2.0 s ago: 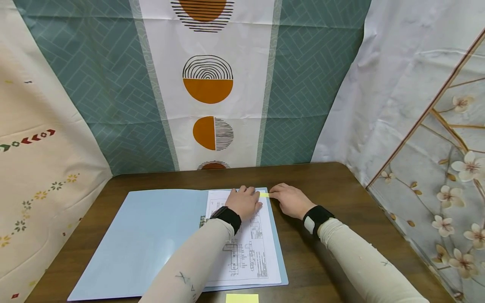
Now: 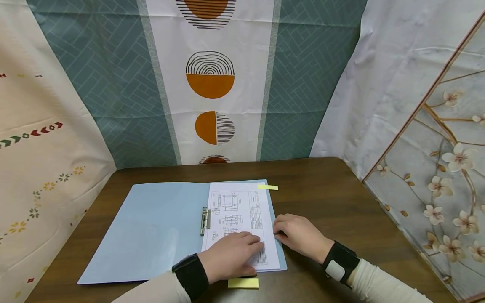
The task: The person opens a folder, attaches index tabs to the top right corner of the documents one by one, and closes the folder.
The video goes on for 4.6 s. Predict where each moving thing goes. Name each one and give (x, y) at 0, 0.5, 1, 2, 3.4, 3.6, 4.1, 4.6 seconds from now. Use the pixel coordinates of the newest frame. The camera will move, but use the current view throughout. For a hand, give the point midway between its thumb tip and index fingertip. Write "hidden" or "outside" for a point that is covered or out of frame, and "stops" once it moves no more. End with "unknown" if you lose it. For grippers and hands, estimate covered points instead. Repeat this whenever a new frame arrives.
white technical drawing sheet: (239, 222) (239, 222) (240, 224) (241, 224) (242, 210) (223, 212) (189, 222) (187, 223)
left hand: (258, 263) (257, 266) (257, 268) (254, 266) (231, 234) (206, 236) (170, 249) (162, 256)

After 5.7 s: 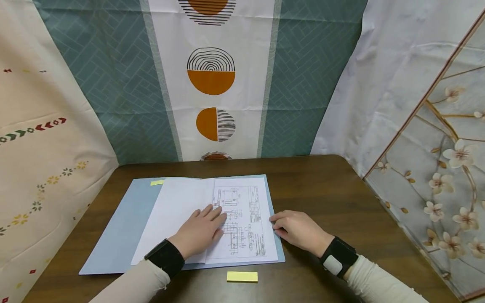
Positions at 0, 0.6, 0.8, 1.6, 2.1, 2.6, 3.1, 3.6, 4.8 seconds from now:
left hand: (222, 227) (212, 224) (211, 224) (216, 223) (224, 224) (230, 228) (230, 233) (237, 254) (238, 283)

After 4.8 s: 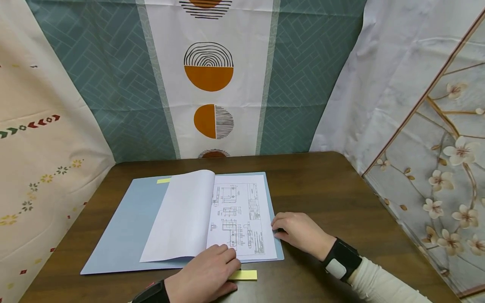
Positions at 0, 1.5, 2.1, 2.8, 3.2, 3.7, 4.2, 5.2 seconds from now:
yellow index tab pad: (243, 275) (246, 242) (242, 215) (244, 206) stops
left hand: (236, 282) (237, 246) (237, 220) (238, 210) stops
right hand: (272, 235) (272, 235) (272, 235) (265, 217) (251, 212) (252, 213) (253, 208) (249, 209)

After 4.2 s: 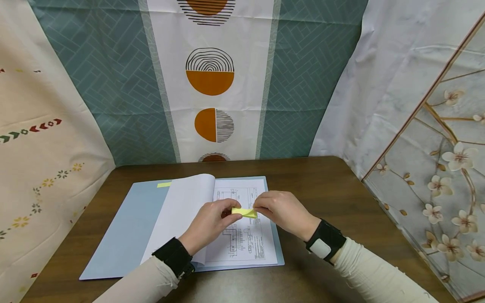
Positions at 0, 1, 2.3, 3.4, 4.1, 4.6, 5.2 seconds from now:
yellow index tab pad: (244, 213) (245, 213) (247, 219) (250, 263) (249, 281) stops
yellow index tab: (249, 211) (244, 211) (241, 212) (250, 206) (253, 208) (253, 203) (259, 191)
left hand: (239, 216) (241, 217) (240, 222) (243, 264) (241, 286) (237, 288) (241, 281)
right hand: (254, 213) (250, 213) (248, 210) (257, 207) (260, 208) (261, 205) (266, 191)

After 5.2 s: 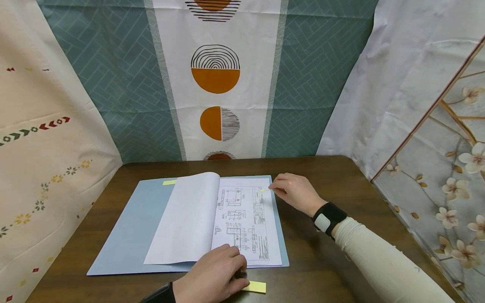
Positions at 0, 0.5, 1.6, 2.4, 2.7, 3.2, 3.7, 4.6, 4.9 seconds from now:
left hand: (245, 282) (247, 247) (248, 235) (250, 234) (251, 223) (254, 195) (264, 193) (260, 192) (260, 191)

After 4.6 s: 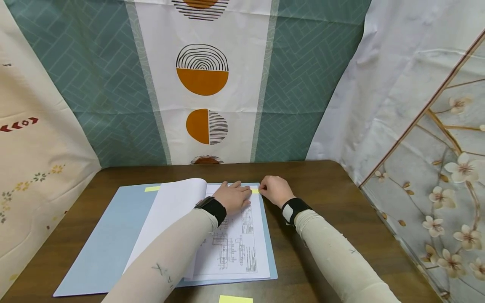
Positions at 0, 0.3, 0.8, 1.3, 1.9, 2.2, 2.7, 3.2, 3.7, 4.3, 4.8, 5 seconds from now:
left hand: (249, 198) (249, 197) (249, 199) (247, 238) (242, 267) (244, 269) (242, 270) (239, 274) (242, 274) (245, 277) stops
right hand: (258, 191) (258, 192) (258, 191) (258, 191) (259, 200) (263, 217) (265, 242) (267, 252) stops

